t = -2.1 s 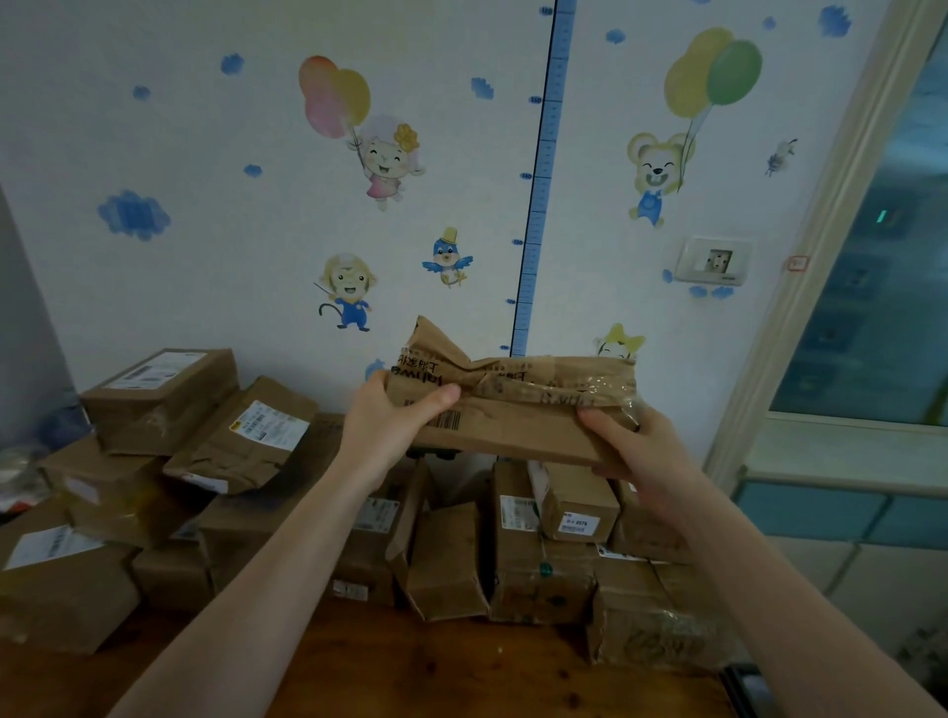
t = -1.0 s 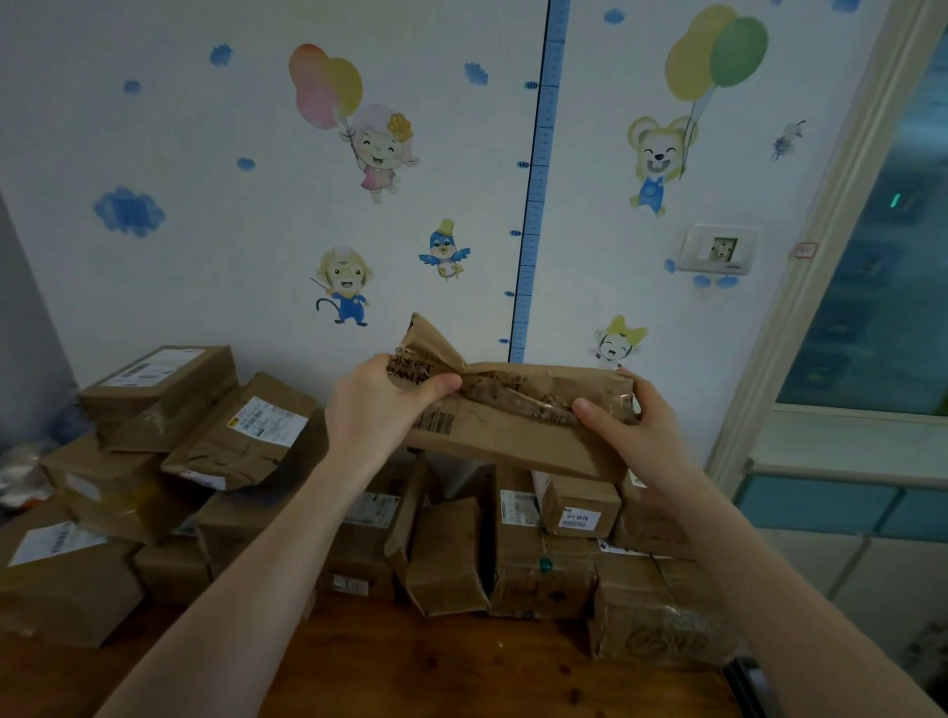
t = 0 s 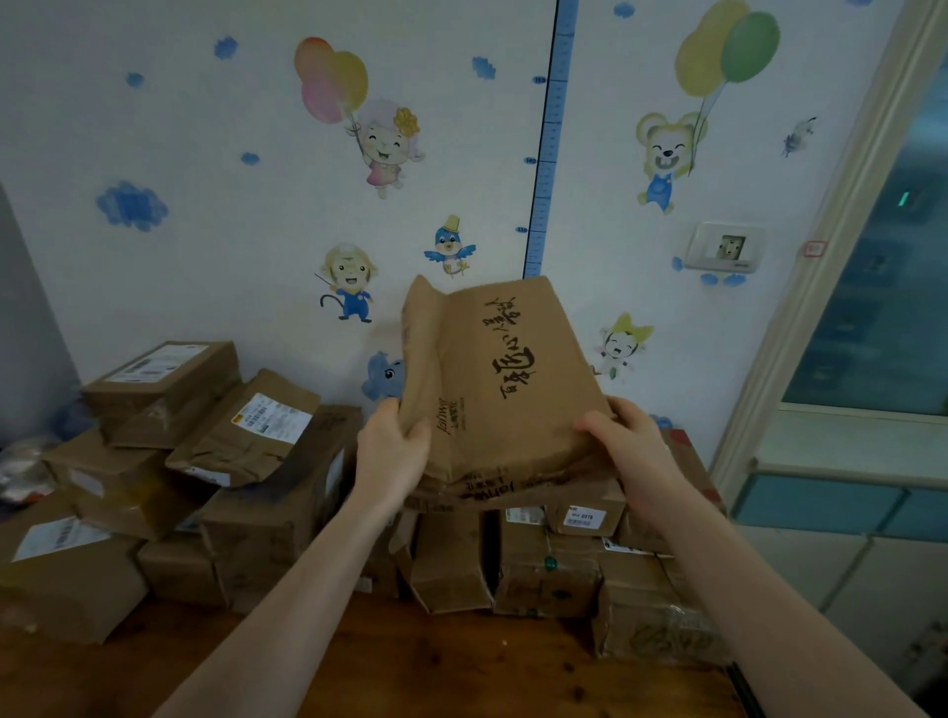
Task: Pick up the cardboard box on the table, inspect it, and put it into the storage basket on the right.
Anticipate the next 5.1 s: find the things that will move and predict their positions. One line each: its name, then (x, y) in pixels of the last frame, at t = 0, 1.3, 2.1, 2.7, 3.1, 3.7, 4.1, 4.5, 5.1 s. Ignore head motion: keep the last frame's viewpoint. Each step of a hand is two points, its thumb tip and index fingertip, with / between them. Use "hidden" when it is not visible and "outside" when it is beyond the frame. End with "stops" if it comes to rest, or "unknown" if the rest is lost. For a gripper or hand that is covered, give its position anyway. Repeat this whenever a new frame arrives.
large dented cardboard box with calligraphy: (504, 388) (520, 388) (514, 439) (515, 475) (513, 492) (517, 412) (512, 394) (483, 357) (478, 330)
left hand: (422, 414)/(421, 417) (433, 417)/(426, 410) (457, 419)/(432, 387) (458, 415)/(421, 387) (449, 392)/(416, 381) (441, 305)/(413, 301) (455, 307)/(390, 309) (506, 314)/(480, 323) (486, 323)/(487, 321)
right hand: (569, 415)/(576, 401) (566, 433)/(582, 432) (567, 440)/(585, 425) (575, 404)/(600, 393) (577, 390)/(595, 369) (582, 339)/(610, 297) (571, 348)/(603, 314) (509, 393)/(569, 328) (520, 386)/(512, 388)

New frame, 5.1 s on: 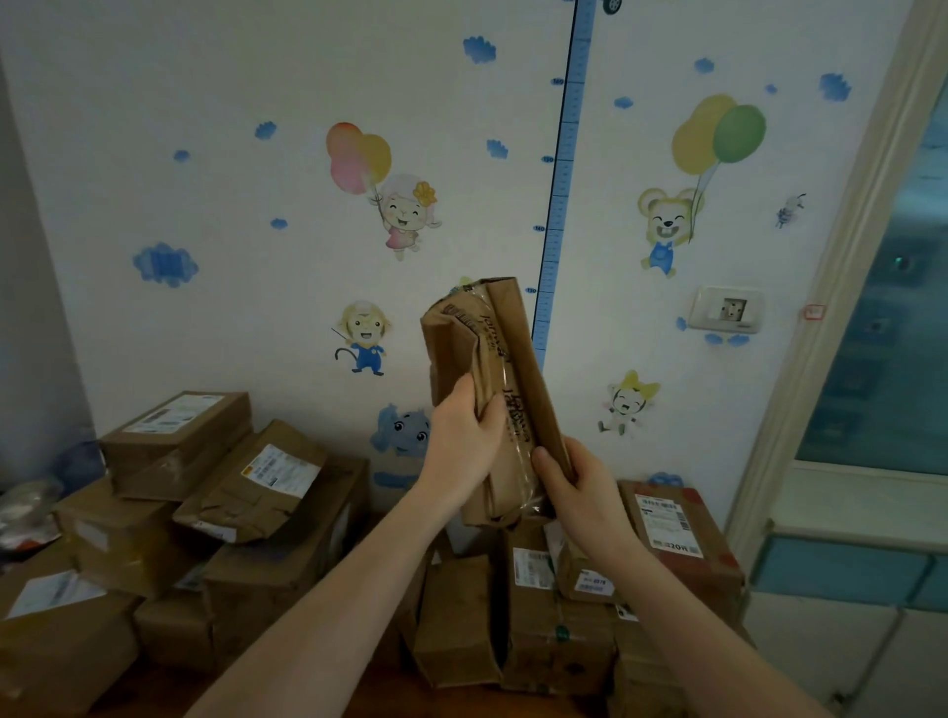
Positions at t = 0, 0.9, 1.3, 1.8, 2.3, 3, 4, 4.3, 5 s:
large dented cardboard box with calligraphy: (492, 392) (496, 449) (513, 457) (508, 418) (503, 420) (508, 481) (497, 519) (499, 527) (499, 512)
left hand: (500, 386)/(500, 384) (493, 381)/(497, 406) (519, 388)/(523, 385) (491, 399)/(499, 402) (506, 444)/(490, 435) (502, 452)/(488, 428) (493, 415)/(486, 407) (494, 432)/(492, 419) (501, 398)/(502, 418)
right hand: (532, 449)/(524, 450) (517, 446)/(516, 420) (537, 435)/(531, 409) (540, 439)/(533, 426) (526, 463)/(534, 455) (536, 444)/(540, 437) (533, 460)/(538, 443) (538, 437)/(547, 428) (558, 406)/(534, 414)

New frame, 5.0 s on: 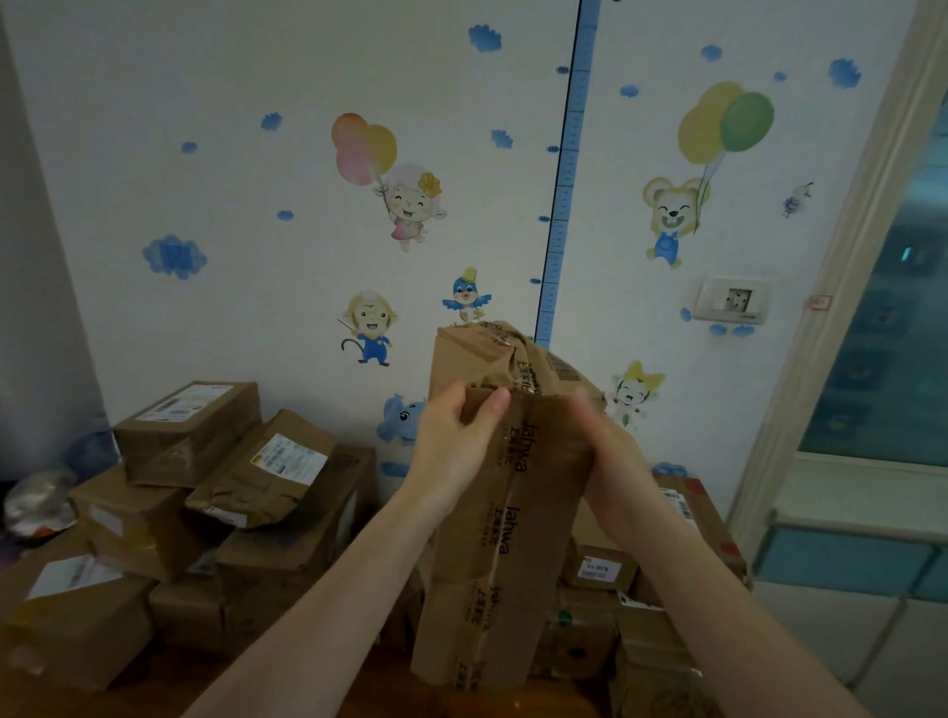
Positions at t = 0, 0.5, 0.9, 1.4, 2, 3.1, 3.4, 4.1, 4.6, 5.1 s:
large dented cardboard box with calligraphy: (504, 496) (498, 449) (501, 423) (504, 407) (504, 404) (489, 436) (466, 431) (469, 429) (485, 433) (493, 468)
left hand: (505, 385)/(507, 405) (515, 390)/(508, 404) (530, 407)/(517, 441) (525, 384)/(513, 386) (504, 418)/(495, 395) (480, 377)/(470, 382) (425, 384)/(434, 390) (376, 400)/(379, 386) (414, 449)/(408, 455) (425, 469)/(409, 473)
right hand: (562, 392)/(538, 401) (551, 396)/(533, 408) (559, 410)/(544, 412) (546, 430)/(537, 411) (528, 422)/(517, 414) (524, 434)/(514, 401) (512, 446)/(502, 412) (537, 463)/(539, 482) (555, 468)/(574, 463) (572, 476)/(583, 468)

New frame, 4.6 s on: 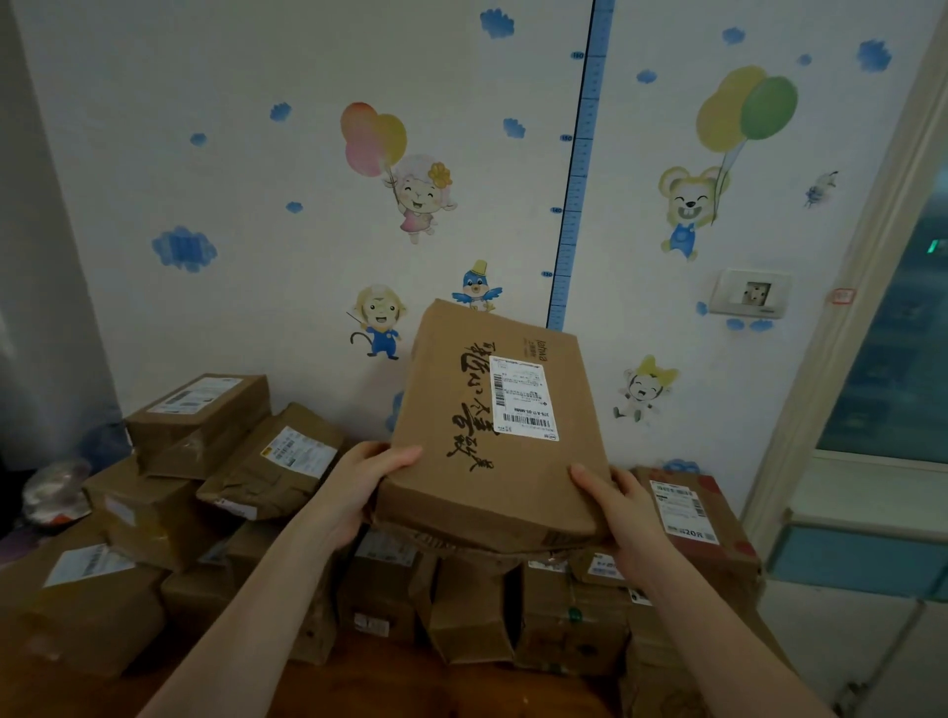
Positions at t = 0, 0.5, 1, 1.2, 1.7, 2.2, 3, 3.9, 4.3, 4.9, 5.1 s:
large dented cardboard box with calligraphy: (496, 429) (504, 465) (537, 520) (576, 531) (816, 632) outside outside outside outside outside outside
left hand: (424, 445)/(418, 451) (434, 465)/(418, 469) (469, 515)/(446, 519) (508, 526)/(483, 527) (757, 646)/(706, 631) outside/(877, 680) outside/(919, 658) outside outside outside outside
right hand: (567, 465)/(586, 461) (584, 474)/(595, 466) (633, 519)/(643, 514) (689, 540)/(690, 536) outside outside outside outside outside outside outside

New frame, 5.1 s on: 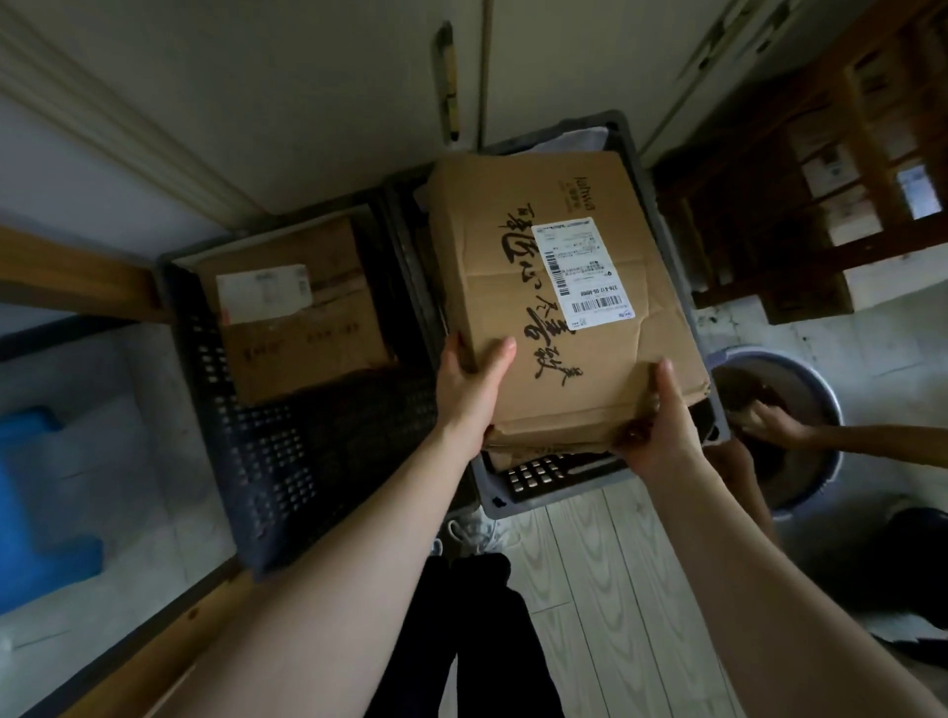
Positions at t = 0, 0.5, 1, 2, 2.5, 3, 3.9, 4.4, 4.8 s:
large dented cardboard box with calligraphy: (560, 296) (585, 296) (581, 290) (592, 284) (589, 283) hidden hidden hidden hidden
left hand: (510, 339)/(469, 324) (544, 342)/(496, 335) (507, 342)/(480, 312) (524, 338)/(497, 302) (530, 328)/(503, 309) (496, 330)/(473, 330) unknown
right hand: (651, 353)/(641, 388) (633, 370)/(634, 383) (628, 378)/(615, 392) (627, 363)/(628, 367) (623, 373)/(619, 372) (600, 376)/(594, 379) unknown

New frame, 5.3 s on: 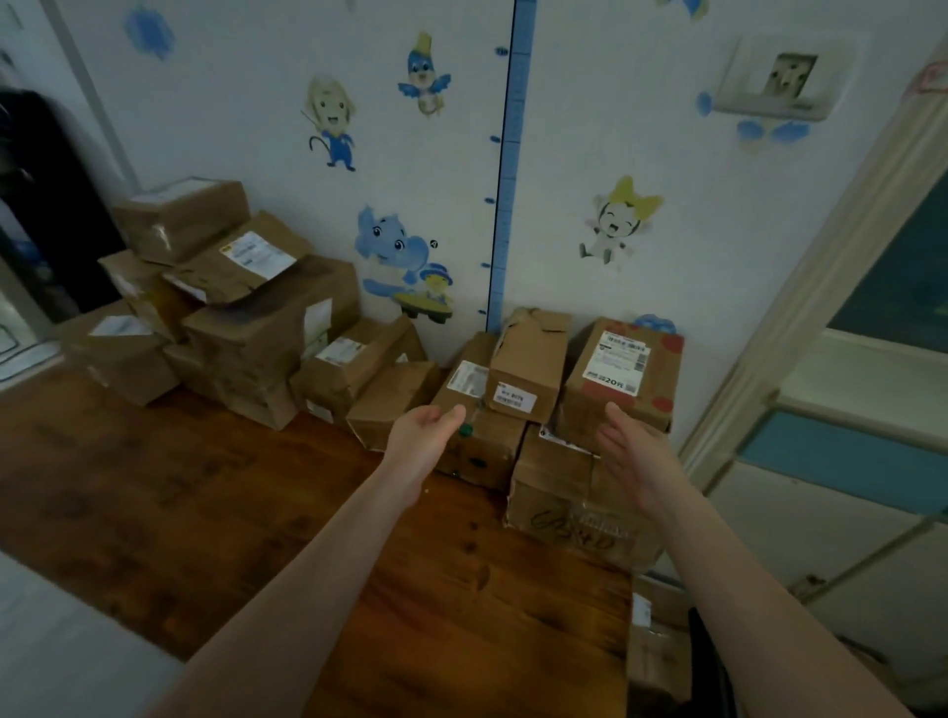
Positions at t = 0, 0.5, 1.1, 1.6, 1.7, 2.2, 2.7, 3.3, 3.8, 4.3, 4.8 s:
small narrow cardboard box with torn end: (529, 363) (529, 363) (509, 369) (489, 335) (469, 336) (453, 357) (453, 364) (462, 327) (461, 312) (465, 294) (464, 286)
left hand: (462, 406)/(444, 408) (483, 360)/(469, 362) (479, 357)/(471, 365) (447, 337)/(433, 338) (440, 322)/(429, 328) (428, 321)/(426, 308) (435, 292)/(433, 281) (431, 264)/(433, 252) (430, 278)/(420, 258) (430, 274)/(408, 247) (425, 271)/(421, 223)
right hand: (604, 404)/(608, 410) (555, 378)/(555, 383) (520, 381)/(524, 391) (461, 337)/(482, 356) (446, 341)/(470, 353) (436, 298)/(461, 310) (460, 272)/(477, 280) (442, 271)/(479, 255) (433, 275)/(469, 240) (441, 280)/(470, 254) (429, 266)/(463, 243)

